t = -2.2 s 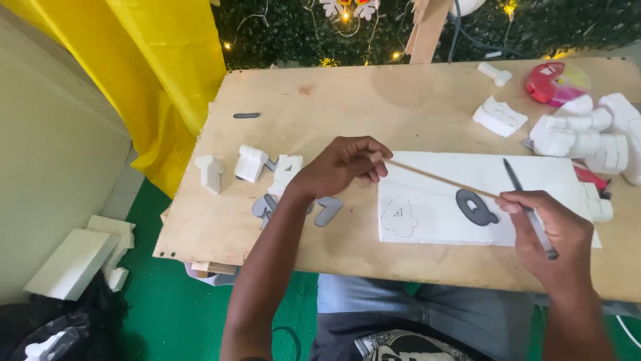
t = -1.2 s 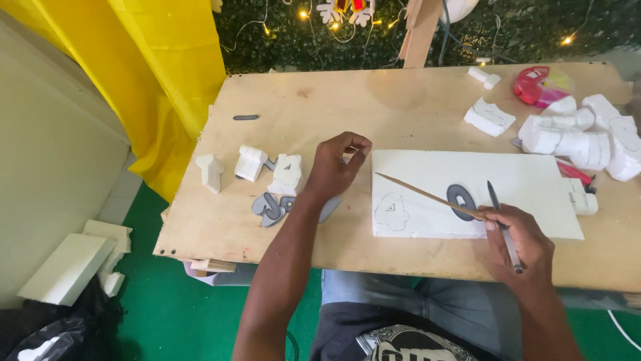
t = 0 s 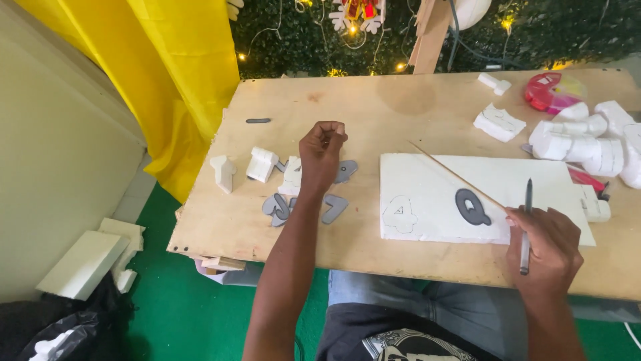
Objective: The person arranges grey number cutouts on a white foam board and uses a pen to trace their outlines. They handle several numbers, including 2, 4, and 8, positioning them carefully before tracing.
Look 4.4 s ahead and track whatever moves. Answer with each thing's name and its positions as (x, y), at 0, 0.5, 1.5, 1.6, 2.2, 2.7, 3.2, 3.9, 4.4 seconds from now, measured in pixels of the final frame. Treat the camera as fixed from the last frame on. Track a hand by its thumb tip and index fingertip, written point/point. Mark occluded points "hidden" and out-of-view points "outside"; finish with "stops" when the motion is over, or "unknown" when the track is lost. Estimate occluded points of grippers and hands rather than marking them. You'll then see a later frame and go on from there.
grey pen: (527, 226) (519, 227) (521, 228) (521, 228) (519, 226) (520, 226) (525, 224) (515, 228) (500, 233)
grey number 4 cutout: (347, 170) (347, 170) (347, 170) (347, 170) (344, 173) (344, 172) (344, 173) (346, 173) (359, 158)
left hand: (341, 131)/(344, 131) (337, 143)/(336, 134) (322, 155)/(332, 159) (316, 158)/(328, 160) (347, 178)/(338, 165) (348, 178)/(336, 160) (346, 175)/(336, 159) (342, 169)/(338, 155) (354, 149)/(349, 142)
right hand: (524, 215)/(510, 209) (510, 223)/(502, 214) (507, 225)/(507, 212) (511, 225)/(506, 213) (507, 222)/(504, 211) (508, 222)/(504, 211) (512, 220)/(508, 211) (491, 227)/(499, 215) (478, 235)/(483, 219)

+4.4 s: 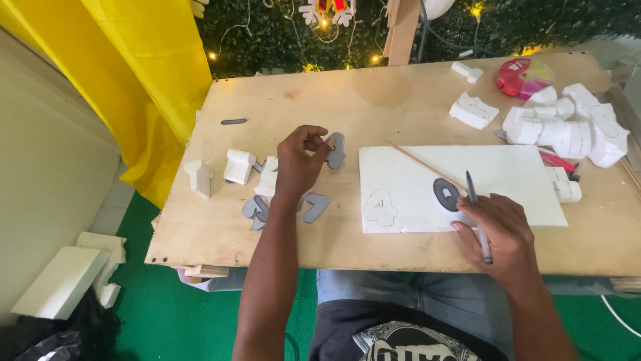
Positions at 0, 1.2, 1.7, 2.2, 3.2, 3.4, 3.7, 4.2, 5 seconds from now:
grey pen: (479, 217) (449, 224) (445, 223) (436, 229) (455, 208) (453, 206) (448, 214) (433, 223) (443, 229)
dark grey Q cutout: (447, 195) (410, 206) (410, 205) (411, 203) (452, 188) (452, 188) (453, 194) stops
grey number 4 cutout: (335, 150) (344, 161) (346, 159) (346, 157) (399, 182) (416, 193) (408, 197) (408, 197) (413, 206)
left hand: (331, 142)/(326, 135) (340, 152)/(336, 145) (340, 151)/(337, 143) (339, 151)/(338, 143) (392, 174)/(393, 166) (406, 186)/(417, 172) (397, 181)/(404, 172) (385, 192)/(401, 195) (388, 199)/(407, 204)
right hand: (458, 220)/(462, 204) (441, 230)/(432, 211) (437, 225)/(426, 212) (431, 232)/(417, 219) (435, 219)/(438, 199) (427, 221)/(433, 196) (428, 225)/(427, 206) (416, 236)/(411, 218) (430, 233)/(424, 222)

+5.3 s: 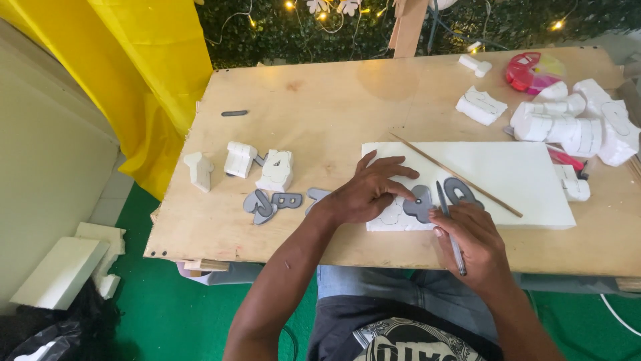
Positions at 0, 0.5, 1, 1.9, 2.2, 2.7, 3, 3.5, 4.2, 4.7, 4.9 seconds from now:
grey pen: (450, 228) (452, 227) (462, 224) (495, 214) (484, 217) (468, 216) (461, 219) (458, 220) (447, 224) (432, 231) (433, 227)
dark grey Q cutout: (460, 193) (460, 193) (459, 192) (463, 194) (457, 195) (453, 194) (440, 206) (439, 205) (428, 201) (416, 206) (414, 204)
grey number 4 cutout: (419, 204) (419, 203) (420, 202) (423, 202) (417, 189) (418, 188) (400, 167) stops
left hand: (393, 195)/(414, 201) (377, 173)/(400, 176) (376, 166)/(395, 168) (412, 218)/(420, 204) (408, 197)/(411, 185) (405, 196)/(416, 191) (387, 175)/(396, 170) (386, 173)/(397, 169) (392, 180)/(406, 174) (379, 183)/(404, 181) (386, 184)/(405, 182)
right hand: (437, 228)/(430, 219) (438, 228)/(431, 216) (450, 224)/(442, 212) (480, 214)/(477, 203) (469, 218)/(468, 204) (456, 215)/(453, 202) (451, 221)/(445, 208) (444, 221)/(443, 208) (433, 229)/(431, 216) (423, 238)/(416, 229) (424, 234)/(419, 229)

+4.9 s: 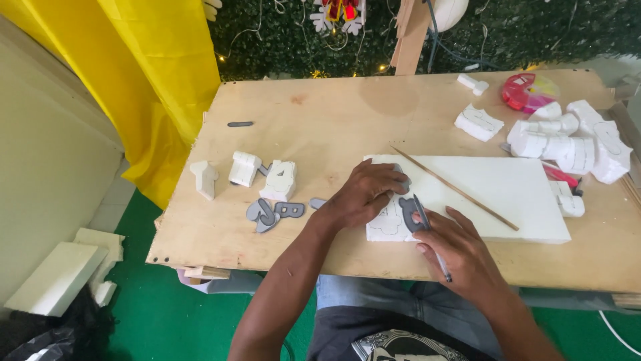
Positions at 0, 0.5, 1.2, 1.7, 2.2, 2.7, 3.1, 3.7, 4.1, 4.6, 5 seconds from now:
left hand: (387, 195)/(405, 193) (383, 196)/(405, 196) (380, 194)/(403, 197) (382, 195)/(401, 197) (381, 195)/(403, 196) (378, 194)/(402, 196) (376, 189)/(400, 189) (402, 210)/(407, 201) (402, 212)/(405, 201) (387, 201)/(406, 201) (381, 198)/(406, 201)

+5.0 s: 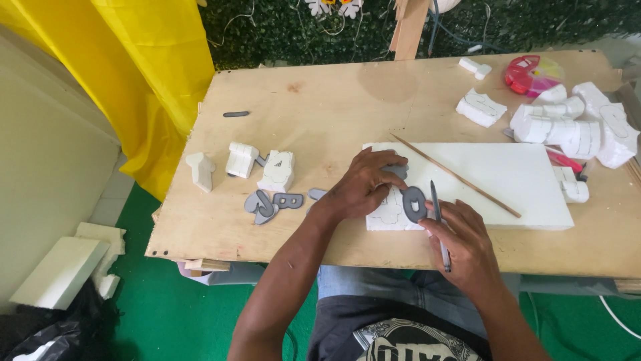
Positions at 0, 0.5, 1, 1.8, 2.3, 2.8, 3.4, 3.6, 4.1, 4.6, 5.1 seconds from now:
grey pen: (440, 226) (440, 225) (444, 223) (442, 219) (433, 217) (432, 219) (435, 216) (446, 211) (434, 216) (440, 210) (442, 211)
left hand: (381, 187)/(407, 190) (378, 184)/(405, 190) (385, 189)/(405, 189) (384, 195)/(406, 188) (387, 191)/(404, 186) (383, 187)/(404, 187) (371, 169)/(391, 153) (374, 167)/(391, 154) (381, 168)/(393, 158) (376, 165)/(387, 156) (378, 164)/(388, 157)
right hand: (432, 231)/(423, 222) (432, 230)/(422, 223) (429, 227)/(427, 221) (430, 228)/(425, 214) (421, 225)/(412, 219) (425, 226)/(413, 219) (418, 226)/(418, 213) (433, 220)/(423, 209) (425, 227)/(410, 217) (433, 223)/(417, 214) (426, 226)/(422, 207)

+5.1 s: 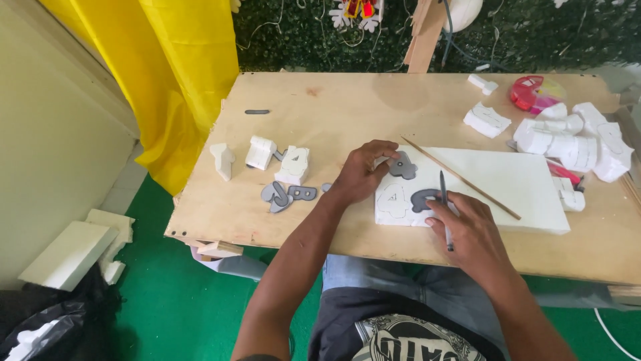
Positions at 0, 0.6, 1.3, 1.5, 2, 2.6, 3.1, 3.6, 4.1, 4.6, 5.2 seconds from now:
grey pen: (446, 211) (448, 216) (455, 214) (456, 213) (459, 216) (459, 215) (465, 215) (467, 219) (446, 231) stops
dark grey Q cutout: (426, 200) (426, 193) (431, 191) (434, 190) (437, 192) (436, 191) (444, 193) stops
grey number 2 cutout: (267, 193) (267, 193) (262, 194) (261, 195) (257, 196) (253, 211) (362, 191) (423, 210) (423, 202) stops
dark grey J cutout: (279, 195) (279, 195) (279, 195) (279, 195) (263, 186) (271, 190) stops
left hand: (389, 163)/(398, 157) (392, 159)/(402, 154) (320, 152)/(322, 140) (282, 193)/(268, 171) (269, 194)/(259, 185) (246, 190)/(233, 201) (354, 176)/(352, 171) (428, 190)/(433, 185) (414, 171)/(421, 168) (409, 180)/(423, 187) (407, 186)/(419, 196)
right hand: (430, 224)/(427, 206) (434, 226)/(428, 213) (438, 225)/(435, 206) (438, 222)/(437, 206) (441, 225)/(440, 209) (440, 224)/(440, 208) (444, 222)/(447, 207) (443, 224)/(446, 210) (430, 238)/(424, 227) stops

